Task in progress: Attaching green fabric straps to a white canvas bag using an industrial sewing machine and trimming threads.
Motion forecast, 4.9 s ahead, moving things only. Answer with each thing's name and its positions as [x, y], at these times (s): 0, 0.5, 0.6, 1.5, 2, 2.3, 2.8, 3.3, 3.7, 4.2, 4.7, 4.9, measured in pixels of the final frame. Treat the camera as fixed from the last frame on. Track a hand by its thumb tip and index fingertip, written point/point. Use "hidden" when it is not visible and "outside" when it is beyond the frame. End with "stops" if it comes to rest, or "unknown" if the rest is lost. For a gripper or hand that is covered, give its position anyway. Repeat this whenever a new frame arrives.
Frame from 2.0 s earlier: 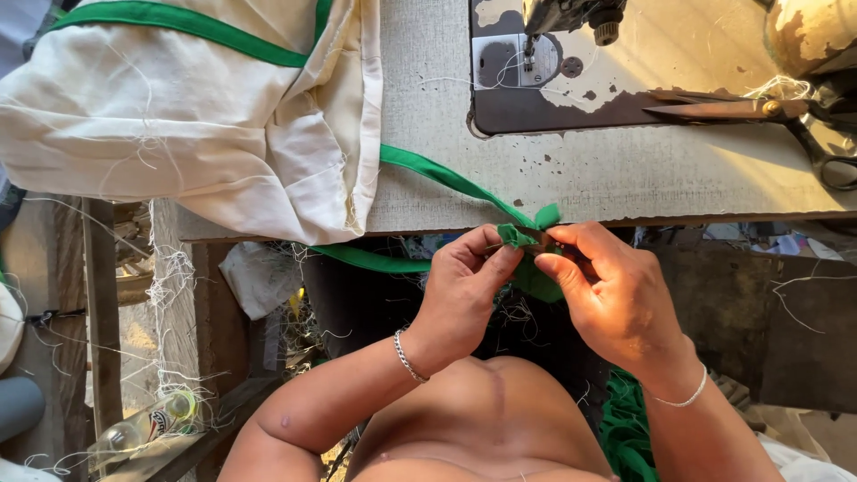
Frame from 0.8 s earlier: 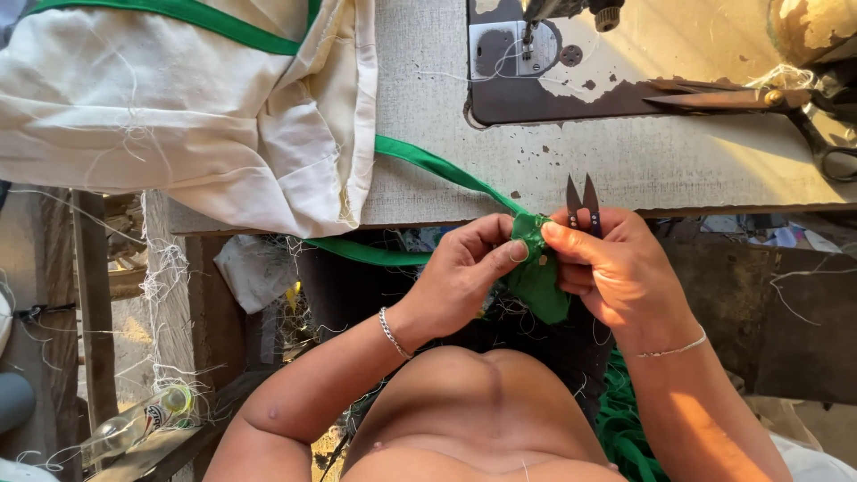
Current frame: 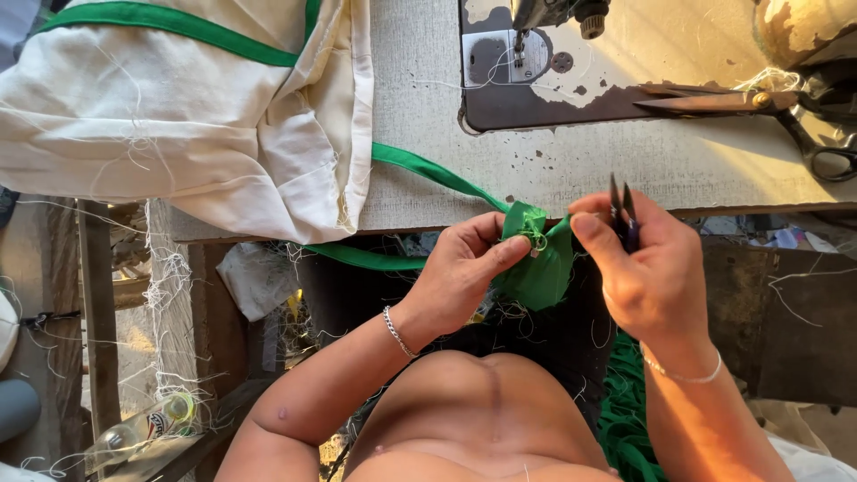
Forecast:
green fabric zipper panel: [538, 261] [528, 261] [527, 261] [529, 263] [532, 267] [529, 264] [525, 265] [523, 222] [518, 217] [520, 220] [533, 249] [536, 255]
blue-handled thread snips: [623, 217] [555, 241] [554, 241] [553, 238] [553, 237] [549, 229] [543, 229] [610, 98] [618, 103] stops
left hand: [524, 239]/[529, 246] [520, 234]/[521, 240] [520, 234]/[521, 241] [524, 228]/[524, 238] [529, 230]/[531, 238] [529, 224]/[533, 233] [525, 222]/[529, 231] [497, 172]/[508, 182] [506, 152]/[509, 114] [526, 247]/[522, 168] [527, 288]/[520, 273] [495, 277]/[512, 285]
right hand: [583, 218]/[578, 221] [568, 252]/[569, 236] [568, 252]/[567, 234] [569, 248]/[568, 235] [570, 245]/[567, 232] [563, 238]/[559, 228] [557, 238]/[554, 223] [599, 119]/[636, 81] [514, 190]/[523, 157] [535, 197]/[525, 201] [552, 232]/[558, 244] [556, 239]/[563, 253]

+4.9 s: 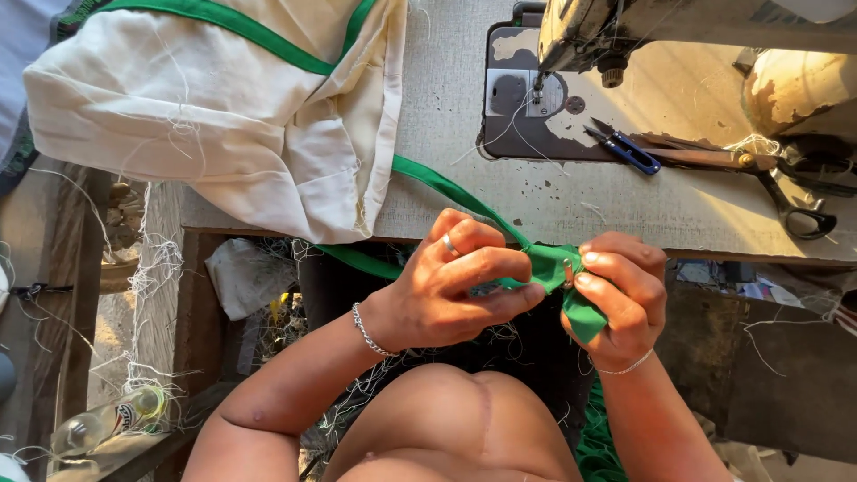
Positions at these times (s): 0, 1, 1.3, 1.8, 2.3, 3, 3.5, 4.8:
green fabric zipper panel: [557, 274] [535, 296] [529, 282] [536, 280] [536, 279] [547, 305] [494, 344] [517, 279]
left hand: [526, 289]/[537, 299] [521, 255]/[528, 258] [516, 240]/[525, 240] [526, 248]/[539, 255] [537, 250]/[541, 249] [543, 266]/[550, 272] [515, 303]/[528, 305] [542, 263]/[532, 193]
right hand: [572, 263]/[577, 277] [536, 261]/[541, 265] [535, 250]/[542, 253] [541, 244]/[551, 249] [546, 250]/[556, 249] [545, 286]/[559, 294] [535, 303]/[523, 293] [553, 253]/[555, 255]

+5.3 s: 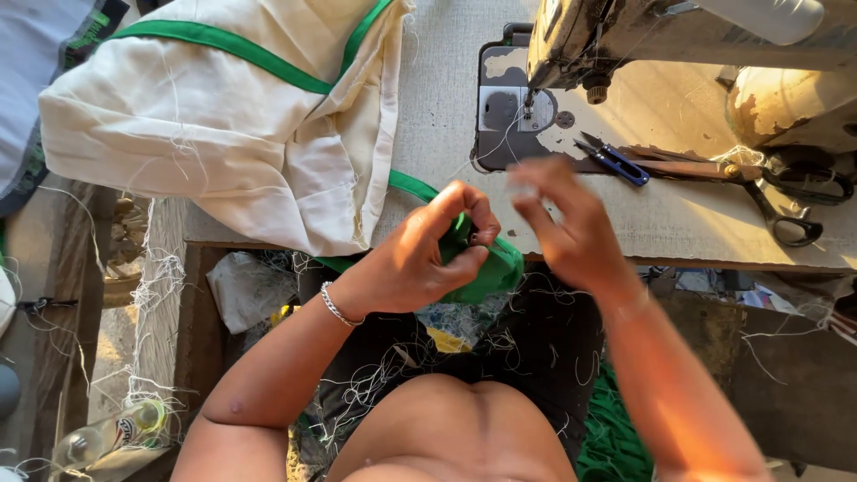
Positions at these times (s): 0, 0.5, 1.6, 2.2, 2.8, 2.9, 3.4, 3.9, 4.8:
green fabric zipper panel: [490, 265] [463, 199] [489, 202] [491, 192] [491, 210] [492, 212] [494, 206] stops
left hand: [484, 243]/[489, 221] [499, 110]/[503, 102] [529, 116]/[515, 104] [479, 79]/[486, 63] [516, 151]/[523, 116] [515, 142]/[515, 122] [522, 131]/[520, 119] [526, 120]/[514, 127] [515, 113]/[520, 100]
right hand: [514, 198]/[512, 194] [606, 101]/[588, 82] [535, 126]/[537, 121] [537, 121]/[534, 126] [534, 121]/[534, 129] [535, 122]/[535, 129] [535, 119]/[535, 125] [532, 125]/[536, 127] [532, 132]/[533, 110]

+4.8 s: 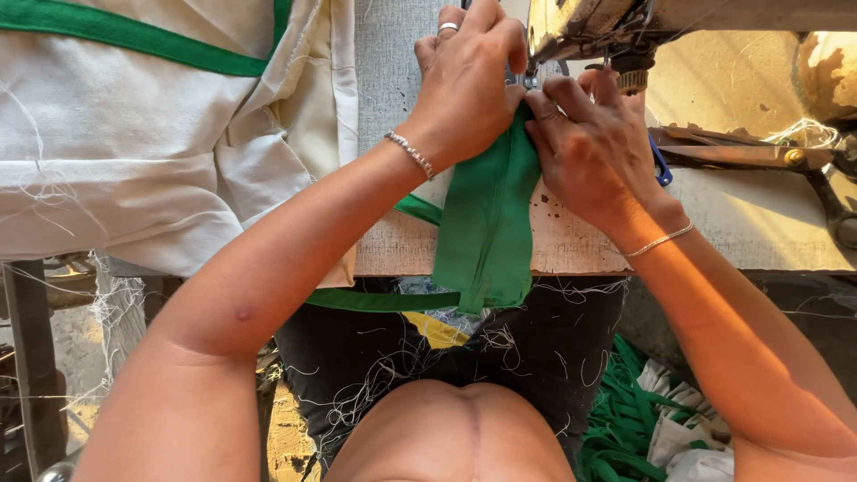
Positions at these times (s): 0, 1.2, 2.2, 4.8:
green fabric zipper panel: [489, 212] [505, 205] [512, 194] [515, 181]
left hand: [508, 93]/[514, 78] [525, 122]/[523, 90] [529, 116]/[525, 100] [532, 120]/[528, 101]
right hand: [531, 125]/[531, 95] [544, 112]/[535, 84] [554, 111]/[545, 72] unknown

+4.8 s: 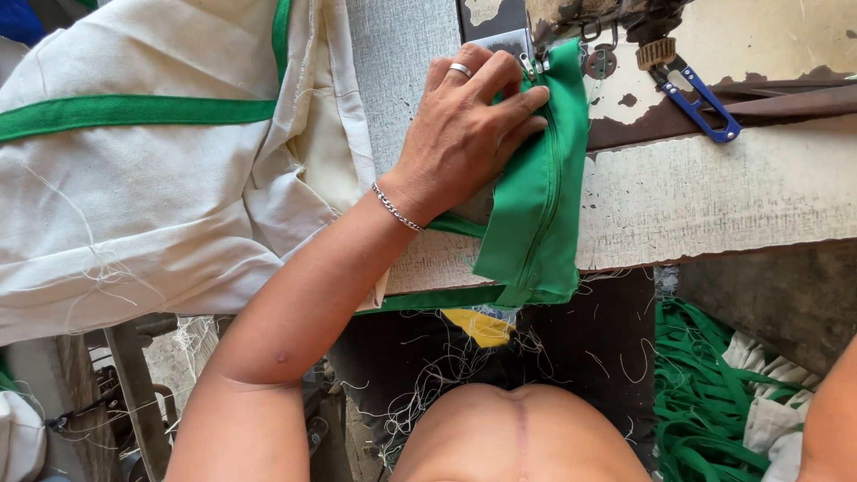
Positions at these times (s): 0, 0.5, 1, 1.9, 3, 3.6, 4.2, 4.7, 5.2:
green fabric zipper panel: [540, 185] [536, 188] [534, 208] [511, 221] [515, 296] [517, 318] [548, 287] [537, 309] [551, 322]
blue-handled thread snips: [696, 102] [696, 102] [696, 102] [578, 127] [636, 167] [687, 197] [659, 185] [646, 217] [656, 235]
left hand: [549, 117]/[543, 97] [549, 128]/[544, 101] [537, 170]/[541, 140] [520, 183]/[495, 103] [539, 265]/[518, 194] [536, 269]/[530, 224] [501, 241]/[530, 229] [547, 286]/[545, 254] [566, 324]/[559, 233]

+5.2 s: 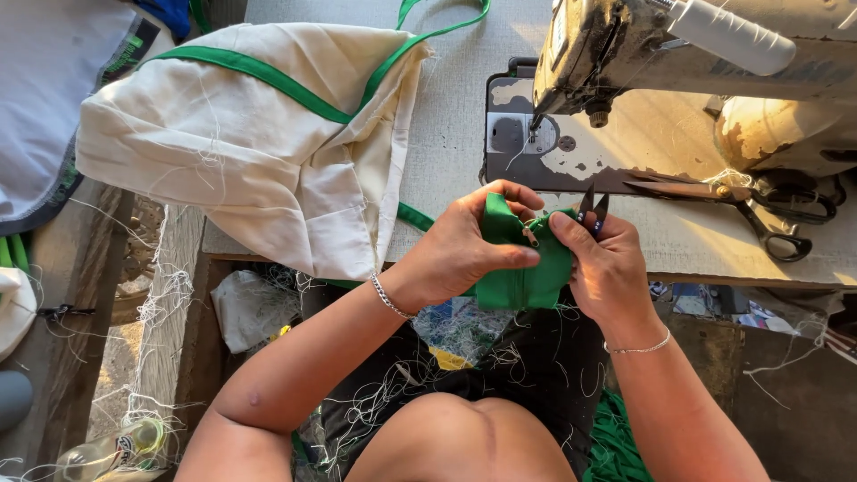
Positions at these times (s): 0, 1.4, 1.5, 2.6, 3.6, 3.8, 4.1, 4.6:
green fabric zipper panel: [525, 265] [381, 260] [382, 263] [394, 272] [413, 283] stops
blue-handled thread snips: [592, 214] [613, 159] stops
white canvas bag with green straps: [261, 142] [261, 142] [261, 142] [253, 165] [269, 182] [268, 177] [267, 177] [274, 176]
left hand: [536, 258]/[537, 205] [414, 203]/[413, 176] [416, 209]/[416, 179] [425, 196]/[419, 186] [440, 205]/[438, 188] [441, 206]/[434, 187] [442, 205]/[436, 187] [435, 200]/[434, 182]
right hand: [549, 207]/[547, 227] [429, 252]/[430, 244] [431, 242]/[431, 234] [437, 201]/[437, 196] [442, 219]/[438, 198] [446, 215]/[441, 196] [440, 216]/[439, 196] [436, 225]/[436, 210]

